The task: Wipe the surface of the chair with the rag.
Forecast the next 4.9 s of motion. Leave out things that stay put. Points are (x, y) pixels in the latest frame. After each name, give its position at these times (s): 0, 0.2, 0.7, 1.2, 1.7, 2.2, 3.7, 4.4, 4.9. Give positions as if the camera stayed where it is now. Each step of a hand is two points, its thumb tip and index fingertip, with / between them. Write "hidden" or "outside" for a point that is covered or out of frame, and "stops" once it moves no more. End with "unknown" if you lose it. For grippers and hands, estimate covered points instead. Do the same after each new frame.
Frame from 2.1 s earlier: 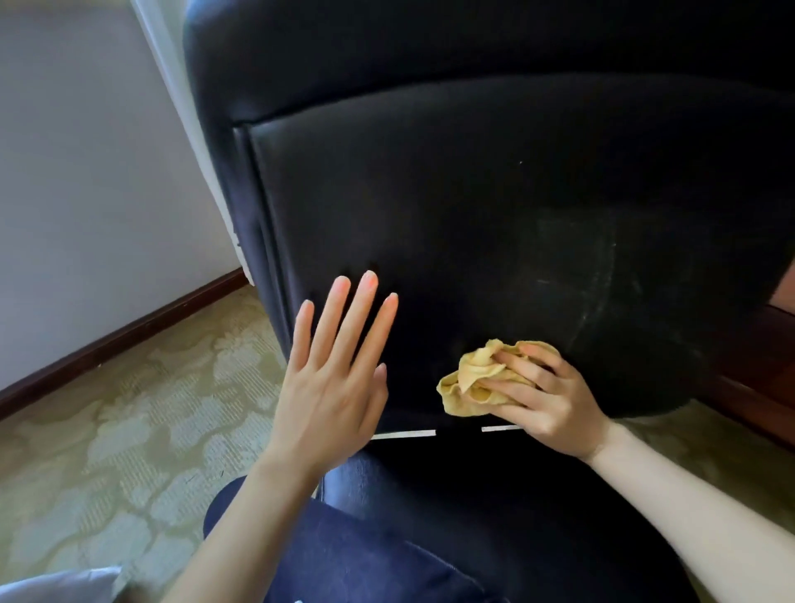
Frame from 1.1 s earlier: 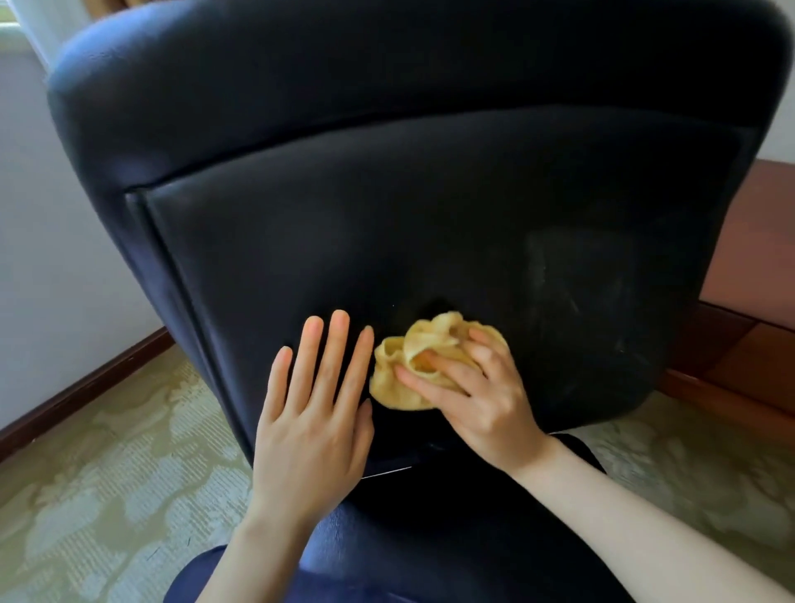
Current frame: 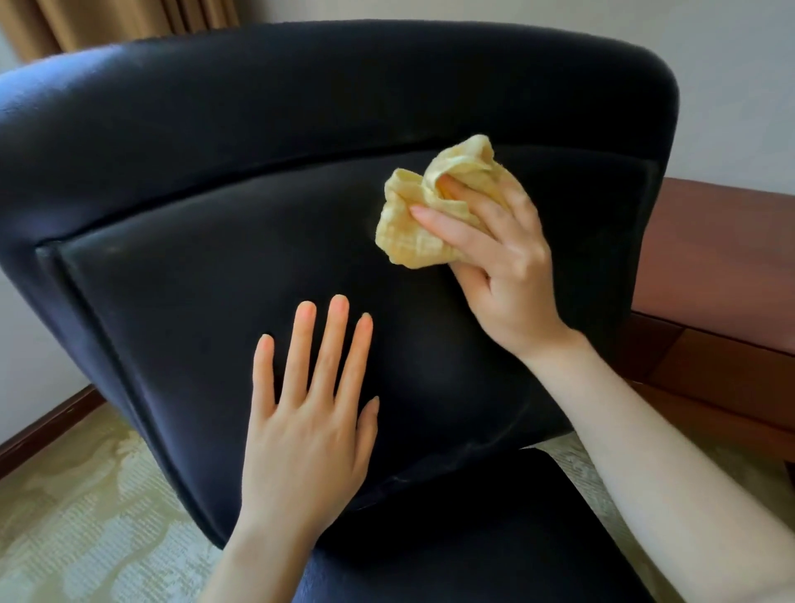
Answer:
yellow rag: (437, 205) (431, 328) (489, 416) (529, 254) (549, 304) (559, 388) (626, 343) (684, 49) (608, 284)
black leather swivel chair: (366, 311) (358, 310) (378, 307) (369, 292) (368, 279) (385, 269) (392, 281) (373, 271) (382, 273)
left hand: (365, 387)/(352, 311) (366, 386)/(351, 310) (369, 387)/(353, 311) (446, 361)/(448, 277) (465, 358)/(448, 270) (462, 367)/(450, 272) stops
right hand: (446, 223)/(424, 195) (443, 330)/(411, 318) (495, 410)/(471, 409) (539, 261)/(518, 246) (540, 319)/(550, 289) (533, 403)/(567, 368) (615, 355)/(621, 337) (676, 74)/(694, 39) (590, 311)/(611, 275)

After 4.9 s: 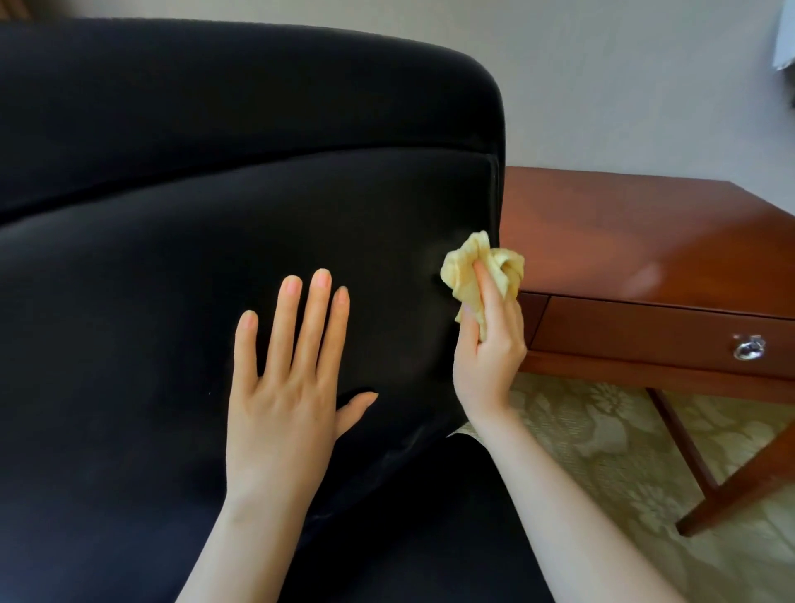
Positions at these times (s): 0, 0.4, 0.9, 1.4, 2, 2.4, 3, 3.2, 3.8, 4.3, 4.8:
yellow rag: (478, 274) (499, 366) (358, 455) outside (382, 477) (336, 513) (256, 575) (342, 506) outside (234, 592) (402, 461)
black leather swivel chair: (248, 305) (256, 301) (237, 318) (255, 363) (273, 384) (253, 408) (239, 418) (265, 404) (251, 412) (250, 417) (274, 398)
left hand: (357, 380)/(324, 285) (366, 378)/(333, 283) (338, 397)/(333, 311) outside outside outside outside/(121, 599) outside/(118, 587) outside/(116, 591) outside/(119, 597) (266, 589)/(313, 502)
right hand: (469, 301)/(479, 265) (483, 377)/(506, 351) (310, 484)/(302, 457) outside (391, 476)/(413, 493) unknown

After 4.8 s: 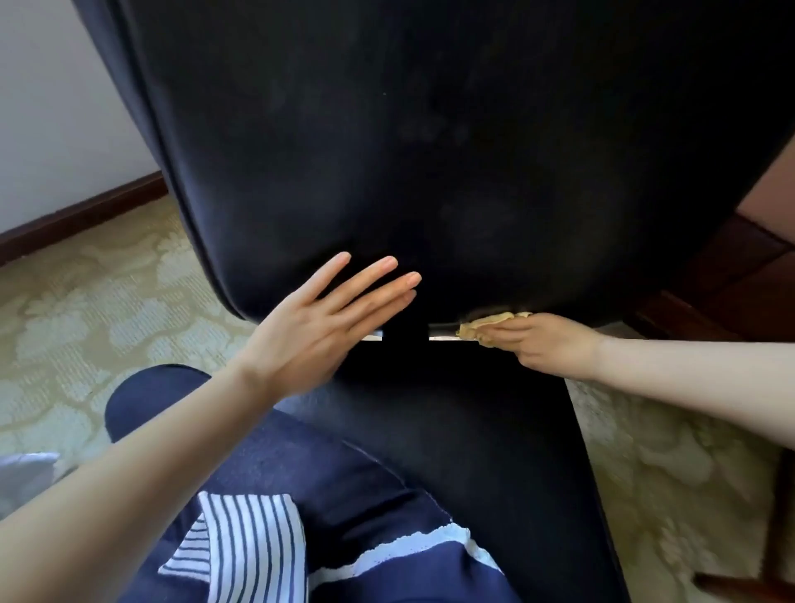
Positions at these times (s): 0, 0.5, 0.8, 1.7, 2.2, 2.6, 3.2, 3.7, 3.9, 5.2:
yellow rag: (488, 326) (584, 337) (495, 301) outside (584, 40) outside outside outside outside hidden
black leather swivel chair: (429, 168) (435, 158) (434, 136) (482, 82) (437, 79) (425, 90) (385, 58) outside outside hidden
left hand: (348, 317)/(413, 279) (368, 318)/(435, 283) (361, 319)/(423, 279) (214, 170)/(125, 1) (277, 119)/outside (266, 107)/outside outside outside outside unknown
right hand: (517, 345)/(485, 337) (617, 351)/(603, 319) (516, 307)/(506, 307) (201, 9)/outside (583, 94)/(574, 10) outside outside outside outside unknown

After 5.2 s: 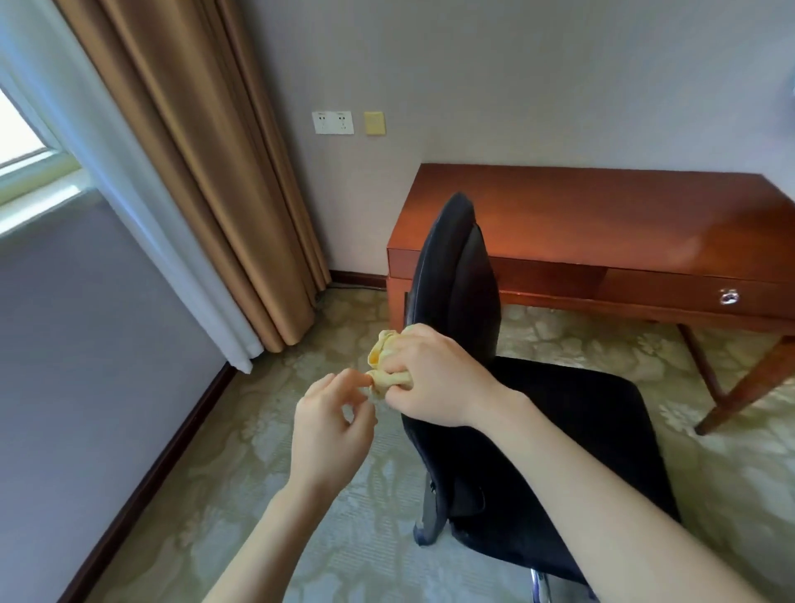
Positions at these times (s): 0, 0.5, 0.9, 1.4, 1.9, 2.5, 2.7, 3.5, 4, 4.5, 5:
yellow rag: (388, 363) (544, 590) (673, 534) outside outside (638, 539) (566, 506) outside (752, 554) (584, 516) outside
black leather swivel chair: (478, 373) (530, 475) outside outside outside outside outside outside outside outside outside
left hand: (362, 399)/(376, 393) (431, 353)/(464, 319) (527, 470)/(533, 403) (682, 570)/(709, 495) (588, 566)/(595, 498) (472, 506)/(517, 466) (462, 503)/(508, 460) (477, 518)/(522, 465) (464, 514)/(517, 469) (447, 505)/(496, 448) (443, 498)/(496, 449)
right hand: (386, 383)/(408, 394) (557, 595)/outside (652, 510)/(679, 554) outside outside (597, 538)/(607, 521) (566, 504)/(543, 502) outside (699, 544)/(720, 516) (605, 533)/(577, 513) outside/(755, 561)

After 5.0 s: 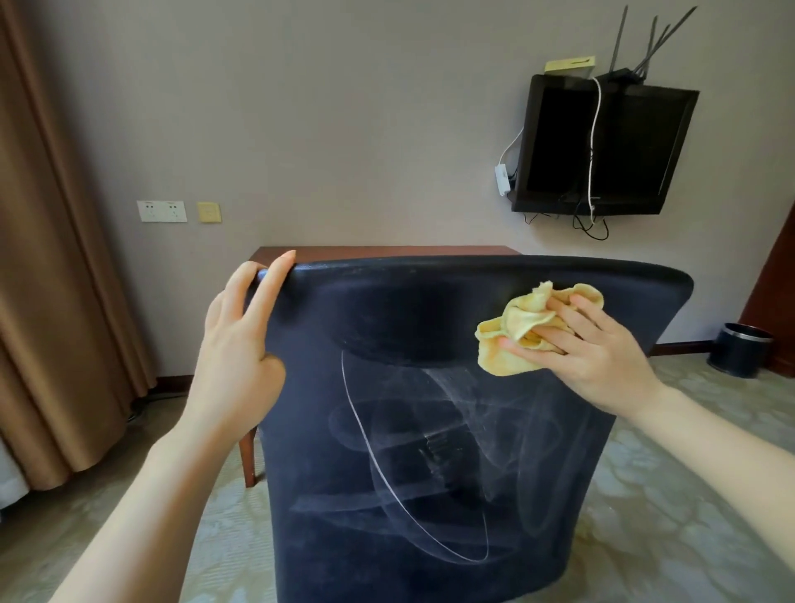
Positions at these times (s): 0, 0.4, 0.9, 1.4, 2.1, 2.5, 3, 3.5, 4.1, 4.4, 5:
yellow rag: (532, 326) (321, 252) (284, 362) (461, 375) (335, 365) (412, 395) (357, 329) (396, 446) (468, 303) (389, 353) (481, 437)
black leather swivel chair: (435, 423) (419, 414) (413, 425) (426, 431) (423, 426) (418, 436) (411, 419) (433, 396) (445, 412) (452, 401) (452, 405)
left hand: (245, 361)/(283, 258) (241, 386)/(241, 287) (226, 473)/(221, 386) (250, 440)/(281, 344) (271, 382)/(244, 341) (302, 350)/(249, 348) (302, 346)/(250, 344) (293, 349)/(243, 349) (295, 349)/(244, 346) (294, 347)/(242, 344) (302, 347)/(207, 325)
right hand: (536, 330)/(500, 318) (337, 272)/(293, 260) (309, 371)/(285, 373) (484, 370)/(467, 380) (350, 366)/(332, 375) (424, 391)/(415, 404) (351, 335)/(328, 330) (410, 444)/(392, 454) (468, 308)/(438, 295) (401, 355)/(371, 353) (500, 436)/(479, 439)

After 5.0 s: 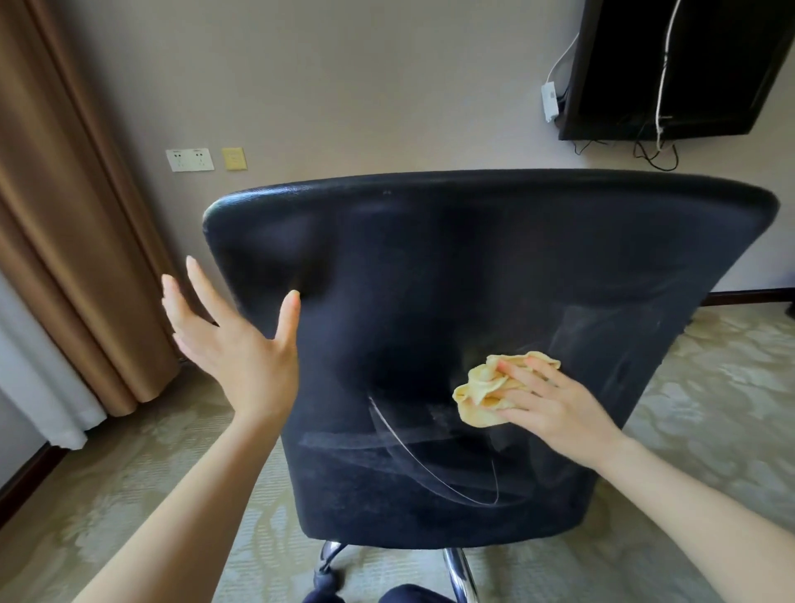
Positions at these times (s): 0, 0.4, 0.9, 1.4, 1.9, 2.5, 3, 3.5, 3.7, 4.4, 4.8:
yellow rag: (497, 388) (576, 260) (480, 374) (557, 353) (486, 253) (532, 393) (620, 265) (530, 346) (522, 415) (664, 291) (571, 395)
black leather swivel chair: (460, 354) (472, 363) (466, 337) (442, 355) (446, 364) (441, 363) (438, 358) (453, 353) (463, 350) (480, 354) (476, 340)
left hand: (292, 290)/(190, 265) (470, 293)/(453, 191) (424, 320)/(438, 190) (364, 303)/(339, 182) (340, 293)/(414, 199) (335, 291)/(405, 197) (330, 300)/(380, 197) (410, 330)/(464, 240) (420, 332)/(473, 245) (443, 334)/(500, 245) (437, 331)/(494, 246)
right hand: (517, 388)/(495, 390) (589, 263)/(543, 252) (492, 377)/(471, 376) (573, 349)/(552, 358) (486, 269)/(457, 255) (544, 402)/(527, 403) (605, 274)/(580, 267) (520, 355)/(507, 351) (527, 423)/(509, 418) (660, 290)/(629, 287) (580, 399)/(561, 405)

